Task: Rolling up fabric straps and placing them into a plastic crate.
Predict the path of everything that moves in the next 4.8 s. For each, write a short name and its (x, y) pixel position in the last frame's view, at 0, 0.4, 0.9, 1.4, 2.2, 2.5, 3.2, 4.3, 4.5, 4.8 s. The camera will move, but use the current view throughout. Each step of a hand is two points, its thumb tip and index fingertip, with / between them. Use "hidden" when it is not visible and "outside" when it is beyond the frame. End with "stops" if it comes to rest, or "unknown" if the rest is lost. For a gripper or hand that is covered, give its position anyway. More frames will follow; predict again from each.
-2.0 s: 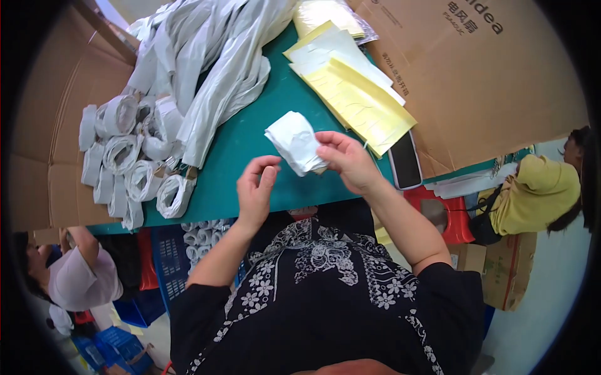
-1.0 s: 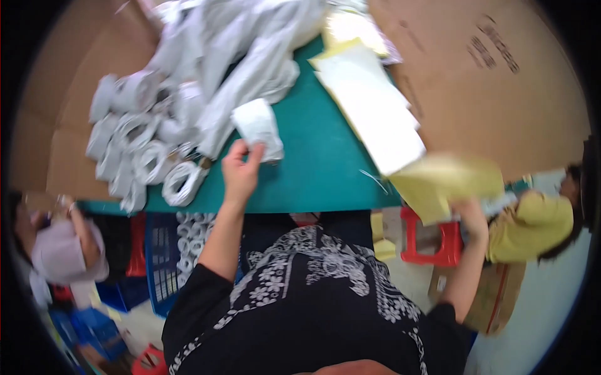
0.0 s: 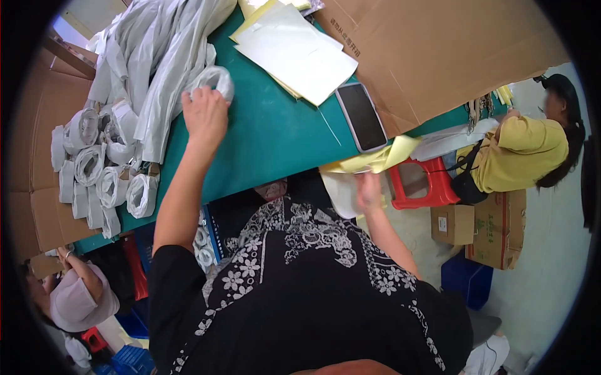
rolled white strap with metal clasp: (212, 86) (205, 99) (205, 99) (205, 99) (205, 99) (205, 99) (99, 181) (191, 310) (221, 296) (230, 289)
yellow backing sheet: (380, 157) (365, 168) (386, 162) (418, 232) hidden hidden hidden hidden hidden hidden
white sticker sheet: (342, 191) (343, 194) (351, 192) (363, 187) (312, 41) (311, 46) (285, 46) stops
rolled white strap: (142, 195) (142, 195) (142, 195) (142, 195) (142, 195) (142, 195) (142, 195) (124, 180) (125, 174) (133, 199)
left hand: (228, 101)/(218, 92) (328, 205)/(333, 201) (335, 206)/(342, 203) (316, 190)/(322, 188) (156, 69)/(154, 50) (196, 118)/(188, 107) (106, 195)/(99, 190) (196, 301)/(197, 307) (223, 288)/(226, 295) (233, 280)/(234, 288)
right hand: (365, 168)/(364, 157) (354, 178)/(348, 171) (392, 174)/(386, 168) (402, 235)/(398, 240) (340, 35)/(342, 39) (337, 32)/(340, 31) (167, 181)/(157, 175) (136, 181)/(127, 166) (135, 175)/(128, 167) (145, 200)/(131, 197)

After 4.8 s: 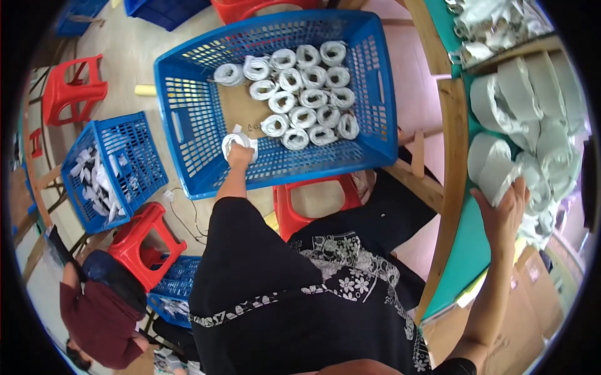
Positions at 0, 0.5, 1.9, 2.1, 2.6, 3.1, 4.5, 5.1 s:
rolled white strap with metal clasp: (239, 147) (266, 133) (289, 121) (249, 174) (185, 152) (222, 114) (210, 85) (210, 85)
rolled white strap: (488, 159) (482, 142) (465, 118) (466, 116) (480, 118) (288, 165) (275, 124) (273, 126)
rolled white strap: (505, 180) (506, 193) (507, 216) (501, 210) (498, 196) (258, 143) (246, 93) (243, 94)
left hand: (254, 150)/(239, 148) (282, 144)/(268, 143) (315, 144)/(294, 129) (278, 186)/(257, 169) (211, 162)/(197, 159) (230, 107)/(228, 110) (252, 105)/(253, 109) (540, 106)/(567, 103)
right hand: (482, 194)/(496, 175) (467, 185)/(492, 172) (464, 177)/(485, 167) (464, 174)/(482, 165) (470, 168)/(489, 160) (284, 169)/(288, 162) (274, 139)/(269, 131) unknown

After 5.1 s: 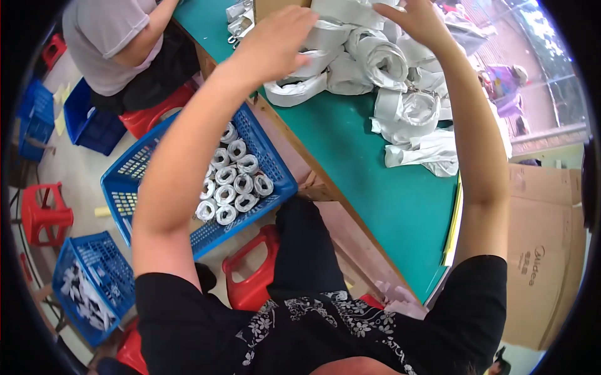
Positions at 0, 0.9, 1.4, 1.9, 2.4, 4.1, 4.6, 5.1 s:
rolled white strap: (181, 195) (168, 195) stops
rolled white strap: (324, 36) (147, 120) (151, 230) (158, 205) (150, 206) stops
rolled white strap: (295, 89) (286, 80) (191, 187) (187, 220) (199, 207) hidden (183, 203) (183, 203)
rolled white strap: (383, 62) hidden hidden hidden hidden (341, 59) (139, 201) (174, 243)
rolled white strap: hidden hidden hidden hidden hidden (365, 28) (419, 27) (267, 155)
left hand: (308, 51)/(316, 22) (156, 126)/(154, 104) (166, 234)/(165, 232) (171, 211)/(171, 210) (186, 215)/(184, 213) (358, 37)/(361, 33) (132, 192)/(129, 176) (170, 238)/(170, 238)
right hand: (375, 7)/outside (318, 98)/(309, 86) (211, 184)/(199, 154) (194, 221)/(197, 222) (198, 214)/(200, 211) (402, 22)/(401, 19) (443, 24)/(443, 22) (269, 135)/(265, 135)

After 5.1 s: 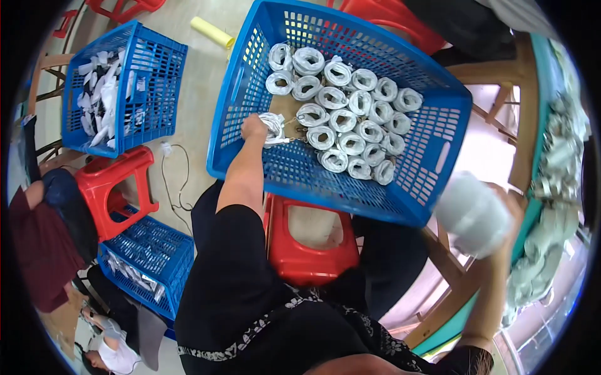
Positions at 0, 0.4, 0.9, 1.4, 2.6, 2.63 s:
rolled white strap: (270, 128) (285, 104) (284, 120) (306, 108) (307, 101) (307, 101)
rolled white strap: (472, 216) (331, 145) (311, 146) (308, 145) (291, 105) (286, 105)
left hand: (269, 118)/(267, 116) (280, 102)/(274, 99) (273, 122)/(267, 122) (302, 103)/(305, 107) (293, 93)/(283, 100) (289, 91)/(282, 96)
right hand: (494, 214)/(489, 204) (349, 143)/(347, 133) (319, 143)/(320, 135) (315, 140)/(319, 135) (282, 117)/(284, 123) (284, 113)/(285, 121)

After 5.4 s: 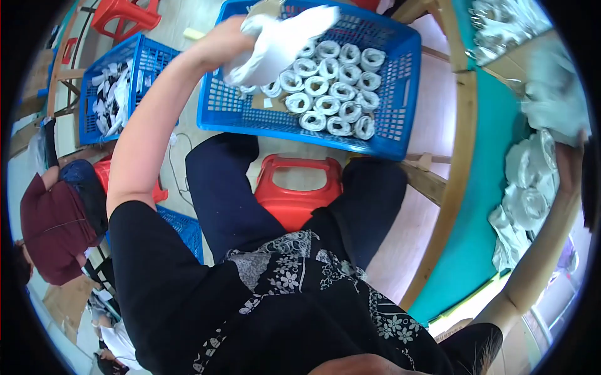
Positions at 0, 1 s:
rolled white strap: (272, 47) (277, 121)
pair of rolled white straps: (556, 94) (336, 101)
left hand: (281, 47)/(288, 38) (278, 121)/(283, 116)
right hand: (554, 111)/(539, 90) (328, 106)/(337, 101)

